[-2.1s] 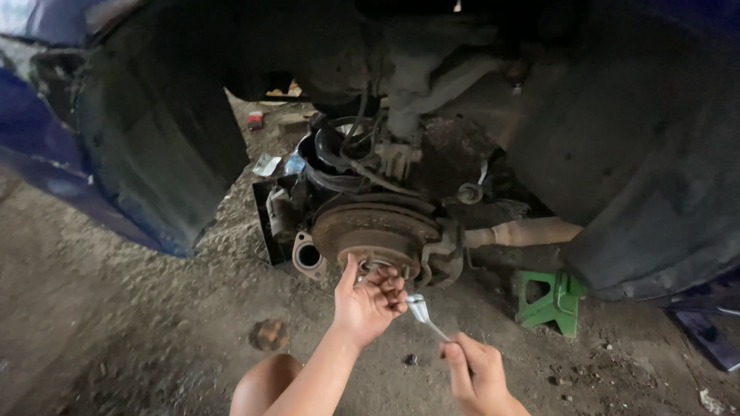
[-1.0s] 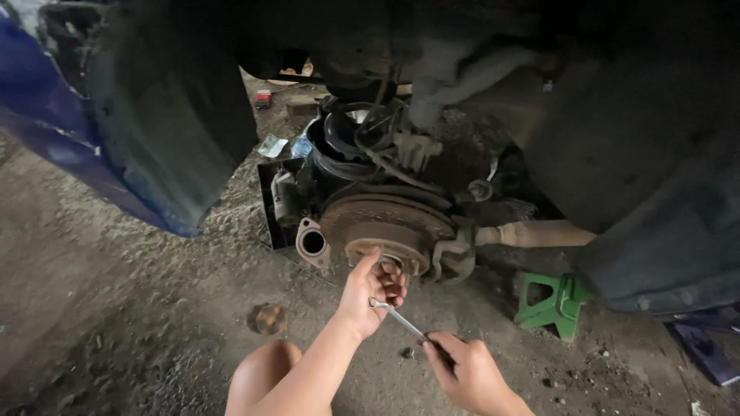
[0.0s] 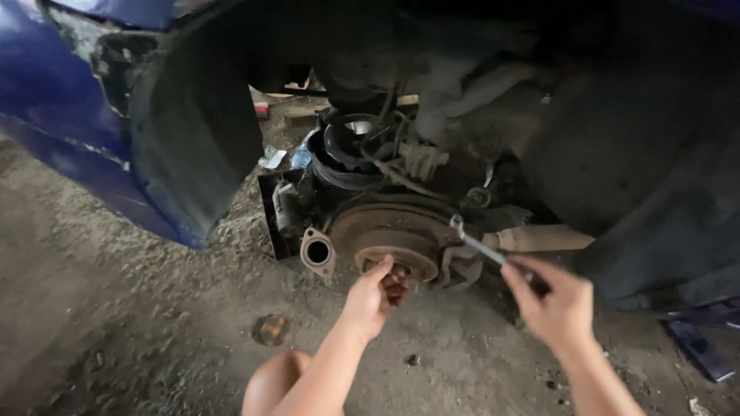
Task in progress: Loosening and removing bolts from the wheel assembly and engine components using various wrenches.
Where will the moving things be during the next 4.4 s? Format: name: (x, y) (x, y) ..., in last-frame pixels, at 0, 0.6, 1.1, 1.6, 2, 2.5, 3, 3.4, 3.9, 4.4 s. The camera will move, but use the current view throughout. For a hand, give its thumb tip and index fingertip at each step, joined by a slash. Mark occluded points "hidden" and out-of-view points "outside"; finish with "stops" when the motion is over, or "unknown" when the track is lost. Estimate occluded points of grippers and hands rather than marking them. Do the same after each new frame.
slim silver offset ring wrench: (495, 257) (453, 168) (437, 160) (422, 152) (409, 146) (447, 167) (486, 190) (519, 209) (535, 289) (523, 323)
left hand: (392, 256)/(398, 273) (395, 258)/(408, 280) (393, 256)/(405, 281) (392, 254)/(404, 279) (393, 253)/(404, 281) (393, 254)/(404, 281) (391, 255)/(400, 285) (393, 255)/(389, 282) (448, 295)/(418, 322) (451, 294)/(456, 302)
right hand: (509, 271)/(511, 259) (463, 173)/(471, 167) (425, 144)/(443, 130) (418, 145)/(433, 142) (413, 135)/(435, 127) (416, 140)/(429, 129) (414, 158)/(446, 173) (518, 241)/(509, 258) (507, 281)/(502, 279) (507, 307)/(489, 312)

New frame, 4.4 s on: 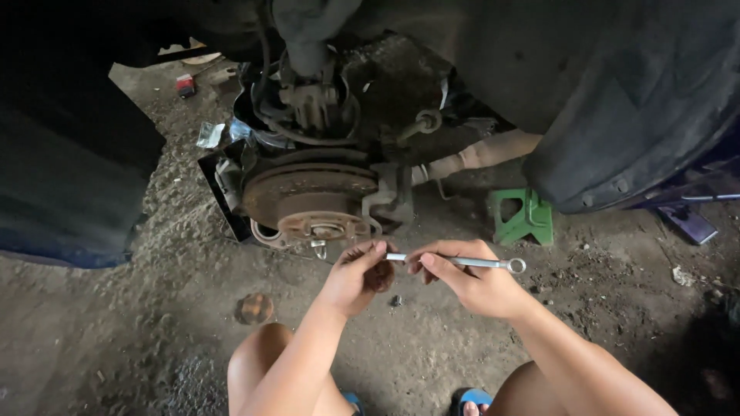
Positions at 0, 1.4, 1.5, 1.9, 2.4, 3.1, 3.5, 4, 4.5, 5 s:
slim silver offset ring wrench: (453, 261) (382, 250) (374, 237) (294, 104) (277, 89) (303, 79) (316, 74) (307, 72) (297, 70) (477, 146)
left hand: (384, 245)/(393, 252) (322, 227)/(326, 248) (300, 236)/(321, 247) (310, 226)/(311, 222) (310, 220)/(311, 220) (313, 214)/(316, 211) (315, 214)/(319, 214) (314, 215)/(319, 212) stops
right hand: (420, 254)/(404, 265) (401, 263)/(402, 256) (401, 242)/(400, 229) (293, 91)/(307, 80) (263, 70)/(288, 56) (269, 75)/(274, 73) (310, 54)/(323, 45) (247, 106)/(259, 108) (291, 59)/(300, 44) (516, 141)/(535, 165)

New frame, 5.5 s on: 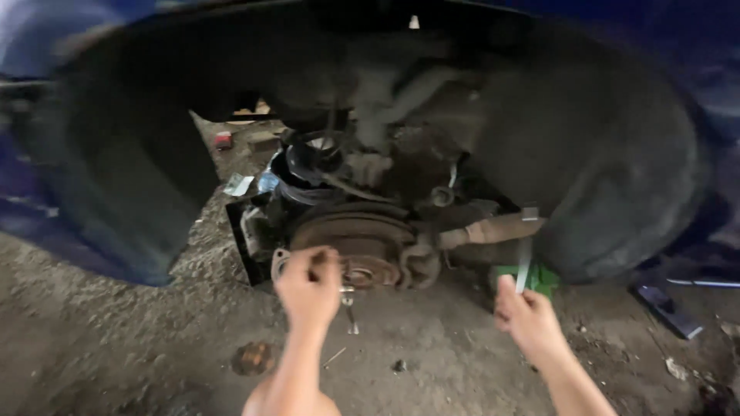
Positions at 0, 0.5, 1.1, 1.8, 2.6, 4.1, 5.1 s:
slim silver offset ring wrench: (523, 268) (491, 268) (488, 283) (481, 285) (479, 277) (469, 284) (449, 301)
left hand: (329, 252)/(326, 249) (339, 260)/(330, 257) (351, 264)/(343, 263) (334, 270)/(329, 267) (328, 268)/(326, 271) (334, 268)/(332, 273) (343, 267)/(335, 272)
right hand: (504, 278)/(509, 306) (500, 296)/(496, 295) (504, 306)/(497, 299) (495, 299)/(491, 298) (490, 299)/(488, 295) (480, 298)/(475, 288) (458, 316)/(446, 320)

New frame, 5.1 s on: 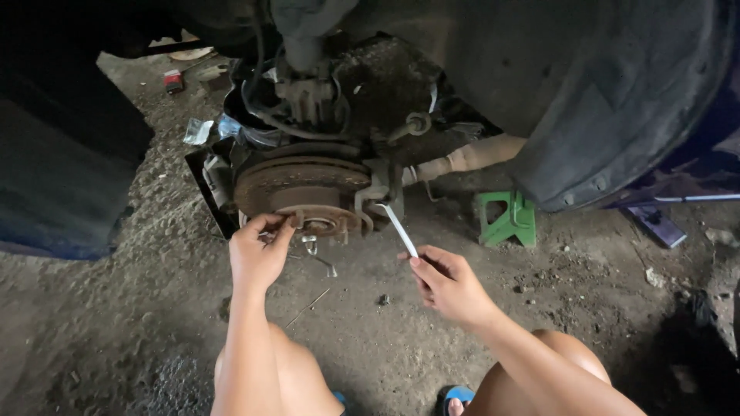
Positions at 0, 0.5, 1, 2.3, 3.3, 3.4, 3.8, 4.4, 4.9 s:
slim silver offset ring wrench: (408, 245) (401, 266) (389, 283) (383, 283) (401, 244) (399, 244) (404, 242) (406, 239) (412, 240)
left hand: (294, 218)/(287, 223) (281, 217)/(281, 229) (276, 228)/(281, 247) (280, 226)/(283, 254) (283, 223)/(293, 250) (282, 224)/(293, 245) (281, 224)/(294, 237) (281, 223)/(285, 252) (282, 223)/(295, 232)
right hand: (417, 260)/(406, 265) (417, 279)/(411, 265) (403, 296)/(398, 281) (400, 289)/(393, 283) (451, 235)/(437, 242) (448, 237)/(434, 243) (455, 236)/(442, 243) (454, 239)/(443, 236) (464, 242)/(454, 241)

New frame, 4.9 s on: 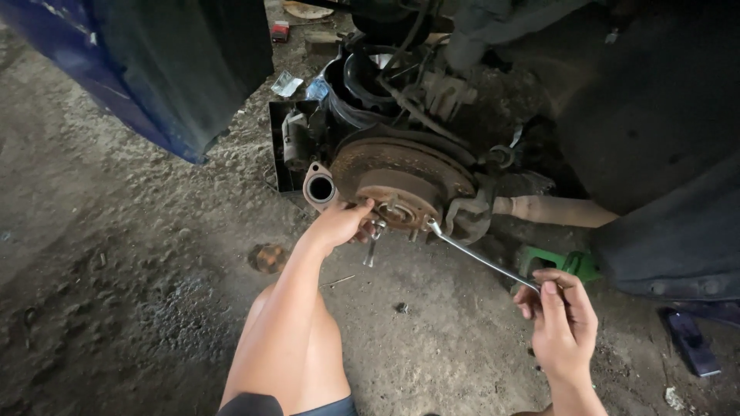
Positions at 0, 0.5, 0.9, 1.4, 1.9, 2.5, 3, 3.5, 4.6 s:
slim silver offset ring wrench: (491, 265) (482, 263) (477, 264) (446, 270) (432, 289) (455, 264) (459, 270) (457, 277) (475, 288)
left hand: (374, 199)/(378, 212) (386, 197)/(348, 219) (386, 196)/(353, 220) (385, 196)/(354, 219) (380, 196)/(350, 218) (365, 195)/(344, 217) (350, 196)/(348, 211) (350, 195)/(362, 196) (353, 195)/(365, 211)
right hand: (548, 287)/(536, 282) (533, 286)/(517, 280) (519, 283)/(502, 276) (453, 297)/(446, 295) (443, 302)/(444, 307) (468, 280)/(458, 309) (461, 282)/(449, 306) (463, 288)/(447, 304) (466, 295)/(477, 316)

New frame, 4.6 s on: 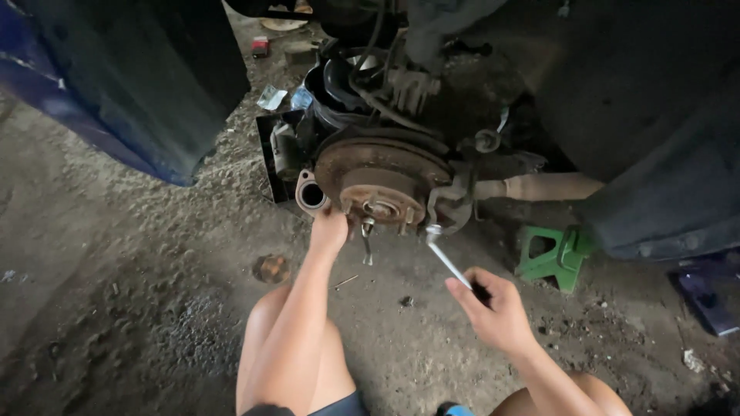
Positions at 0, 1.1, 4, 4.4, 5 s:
slim silver offset ring wrench: (458, 275) (474, 254) hidden hidden hidden
left hand: (336, 200)/(350, 214) (384, 214)/(369, 248) unknown
right hand: (450, 283)/(463, 302) (426, 292)/(457, 266) unknown

